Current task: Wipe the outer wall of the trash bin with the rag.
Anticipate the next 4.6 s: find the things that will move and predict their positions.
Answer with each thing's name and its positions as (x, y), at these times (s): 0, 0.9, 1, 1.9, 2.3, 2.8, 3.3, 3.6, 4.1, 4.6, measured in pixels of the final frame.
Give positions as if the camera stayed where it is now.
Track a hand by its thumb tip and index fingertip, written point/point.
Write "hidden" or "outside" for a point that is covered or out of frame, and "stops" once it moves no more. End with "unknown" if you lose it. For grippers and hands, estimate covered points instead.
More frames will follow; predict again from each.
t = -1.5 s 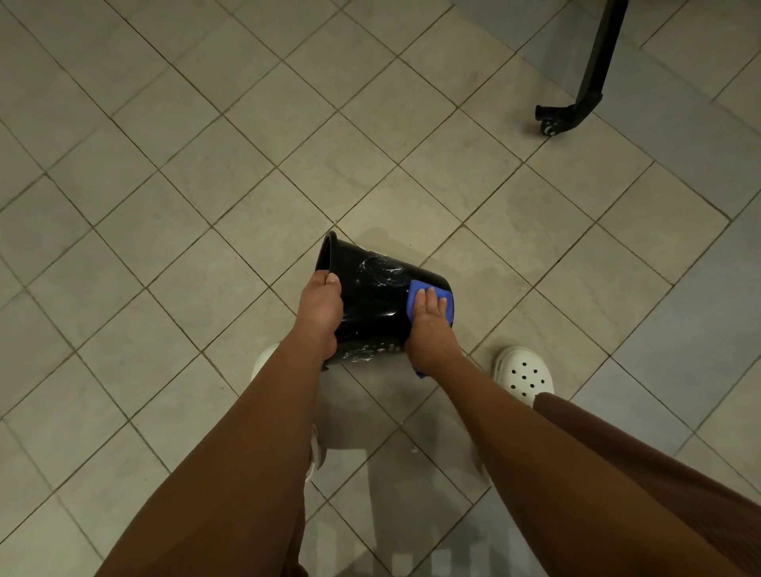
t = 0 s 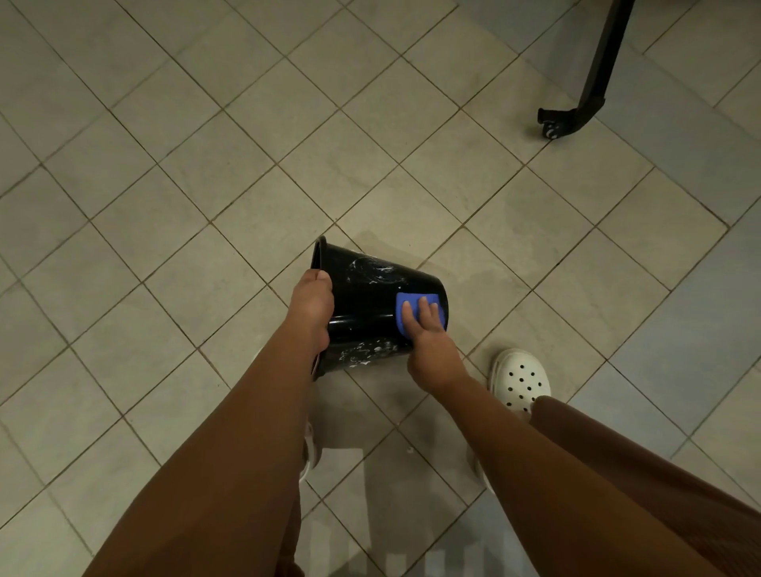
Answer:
blue rag: (420, 313) (374, 320) (372, 319) (379, 323) (376, 308) (394, 302) (413, 302) (399, 306) (407, 311) (414, 314)
left hand: (323, 280)/(336, 276) (330, 269)/(344, 271) (329, 266)/(345, 270) (336, 273)/(352, 278) (339, 270)/(356, 273) (339, 275)/(356, 267) (335, 269)/(347, 274) (333, 265)/(342, 275) (332, 269)/(338, 276) (330, 271)/(337, 278)
right hand: (417, 346)/(409, 298) (389, 356)/(352, 320) (385, 350)/(347, 315) (393, 361)/(358, 326) (388, 342)/(356, 299) (389, 333)/(382, 280) (405, 338)/(405, 280) (396, 340)/(390, 284) (399, 343)/(402, 290) (402, 346)/(409, 291)

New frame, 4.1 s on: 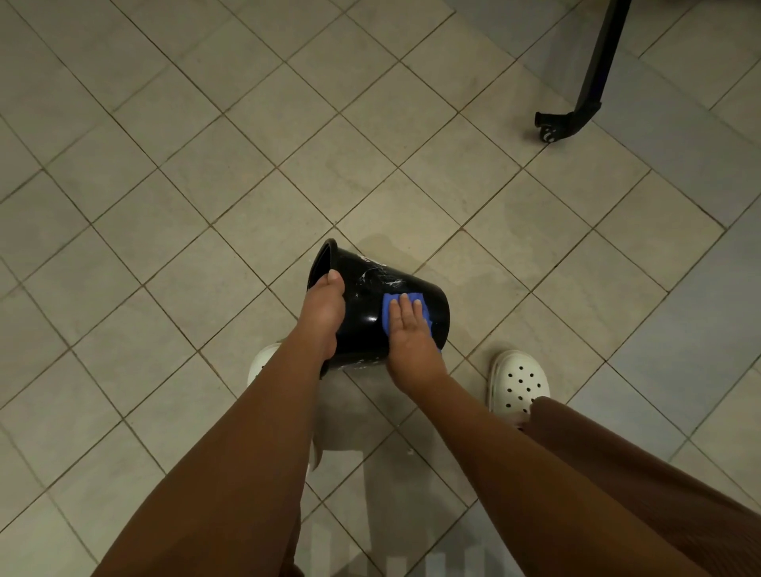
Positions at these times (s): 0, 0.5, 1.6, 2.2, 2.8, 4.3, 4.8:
blue rag: (405, 313) (412, 316) (415, 317) (408, 315) (413, 307) (426, 303) (403, 300)
right hand: (398, 344)/(400, 292) (400, 348)/(408, 293) (404, 352)/(406, 294) (396, 348)/(402, 293) (405, 345)/(409, 288) (415, 333)/(419, 290) (398, 336)/(389, 286)

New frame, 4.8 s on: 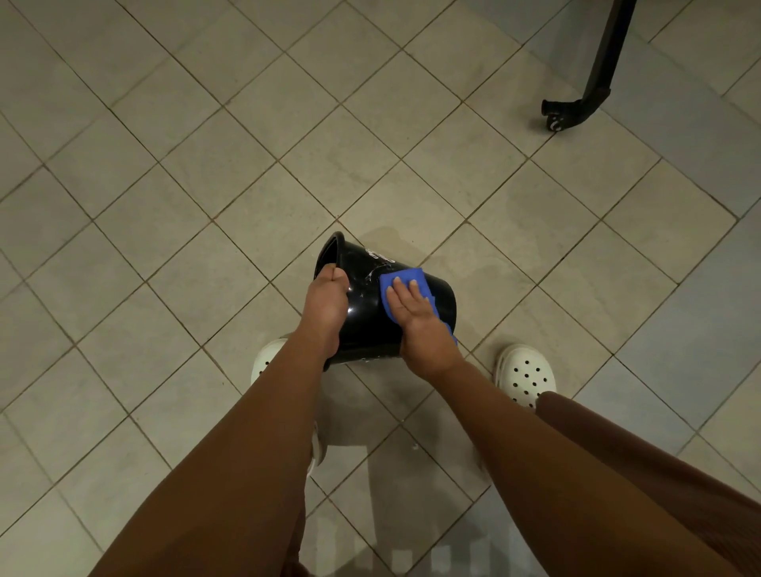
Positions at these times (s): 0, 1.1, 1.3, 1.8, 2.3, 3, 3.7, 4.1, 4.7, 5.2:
black plastic trash bin: (385, 303) (388, 303) (393, 308) (395, 306) (398, 314) (392, 311) (389, 306) (389, 305) (386, 308) (387, 319)
blue rag: (408, 294) (384, 282) (393, 293) (408, 285) (400, 277) (397, 299) (394, 290) (438, 300) (420, 290) (431, 306)
left hand: (340, 272)/(355, 272) (349, 278)/(371, 276) (348, 283)/(366, 274) (354, 276)/(372, 264) (359, 286)/(380, 274) (350, 280)/(372, 274) (348, 278)/(369, 273) (354, 277)/(373, 268) (348, 279)/(367, 273) (341, 260)/(349, 272)
right hand: (402, 331)/(394, 280) (380, 326)/(366, 269) (379, 334)/(375, 277) (396, 322)/(397, 265) (397, 307)/(388, 257) (384, 341)/(380, 284) (386, 329)/(380, 273) (416, 332)/(429, 280) (414, 331)/(408, 276) (420, 347)/(422, 296)

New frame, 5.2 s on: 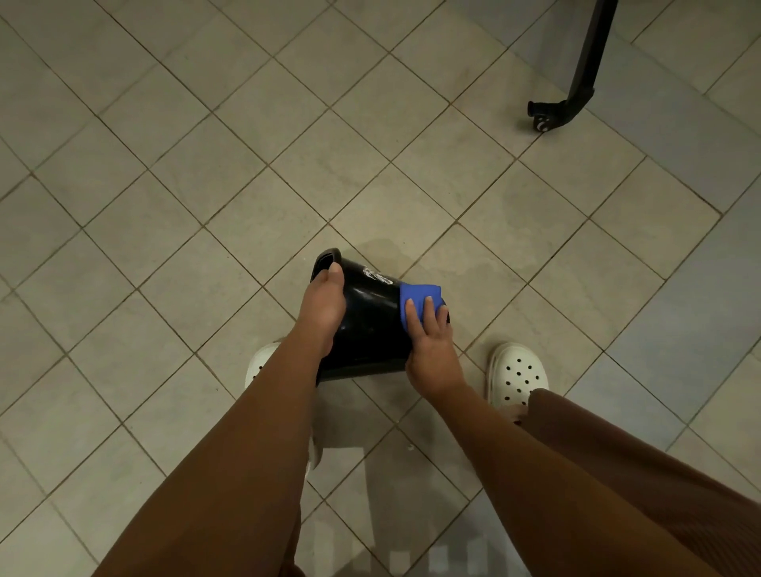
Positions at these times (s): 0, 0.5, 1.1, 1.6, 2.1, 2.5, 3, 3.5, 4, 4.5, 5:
blue rag: (422, 307) (421, 310) (396, 310) (387, 312) (382, 310) (428, 308) stops
right hand: (412, 347)/(413, 297) (403, 340)/(412, 293) (386, 347)/(379, 296) (385, 351)/(368, 303) (377, 352)/(365, 301) (414, 341)/(420, 292) (416, 348)/(421, 297) (420, 354)/(415, 307) (415, 345)/(420, 297) (416, 337)/(418, 293) (421, 340)/(419, 292)

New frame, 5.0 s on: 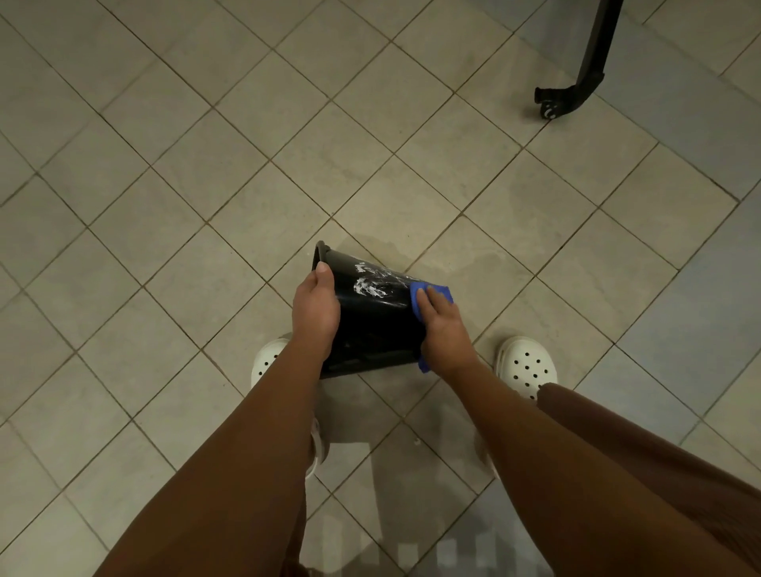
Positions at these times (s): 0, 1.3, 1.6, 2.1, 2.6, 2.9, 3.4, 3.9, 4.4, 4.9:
black plastic trash bin: (377, 314) (370, 296) (369, 297) (374, 297) (374, 300) (377, 298) (373, 300) (375, 306) (378, 311) (376, 313)
blue rag: (432, 303) (424, 302) (434, 307) (424, 307) (419, 309) (430, 306) (426, 309) (423, 309) (426, 317) (415, 311)
left hand: (319, 263)/(338, 271) (319, 259)/(338, 266) (315, 267)/(332, 271) (320, 261)/(336, 265) (322, 258)/(338, 269) (326, 258)/(342, 275) (320, 259)/(336, 272) (327, 260)/(342, 272) (330, 266)/(349, 278) (323, 271)/(342, 287)
right hand: (426, 335)/(424, 287) (414, 344)/(420, 287) (429, 345)/(425, 298) (423, 332)/(421, 293) (416, 355)/(409, 310) (415, 322)/(427, 287) (420, 344)/(418, 297) (417, 337)/(412, 297) (421, 347)/(415, 304) (414, 341)/(407, 293)

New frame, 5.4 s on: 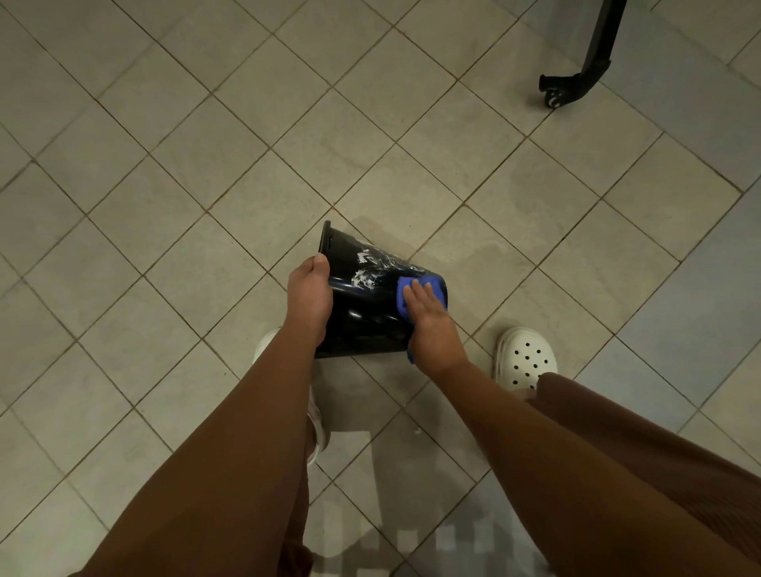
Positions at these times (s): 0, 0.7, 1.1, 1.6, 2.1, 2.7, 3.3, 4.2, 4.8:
black plastic trash bin: (377, 297) (379, 297) (381, 298) (380, 299) (382, 297) (384, 296) (386, 301) (389, 285) (384, 303)
blue rag: (421, 296) (398, 289) (399, 297) (392, 298) (402, 296) (379, 289) (379, 287) (384, 275) (376, 298)
left hand: (320, 259)/(340, 271) (329, 253)/(348, 262) (330, 252)/(351, 265) (330, 253)/(351, 268) (335, 250)/(354, 266) (340, 253)/(356, 274) (340, 254)/(361, 274) (345, 254)/(366, 266) (329, 243)/(361, 275)
right hand: (415, 327)/(410, 279) (394, 318)/(386, 263) (398, 331)/(382, 286) (390, 328)/(376, 280) (396, 331)/(387, 281) (377, 325)/(363, 273) (372, 318)/(366, 264) (377, 309)/(370, 255) (380, 336)/(360, 287)

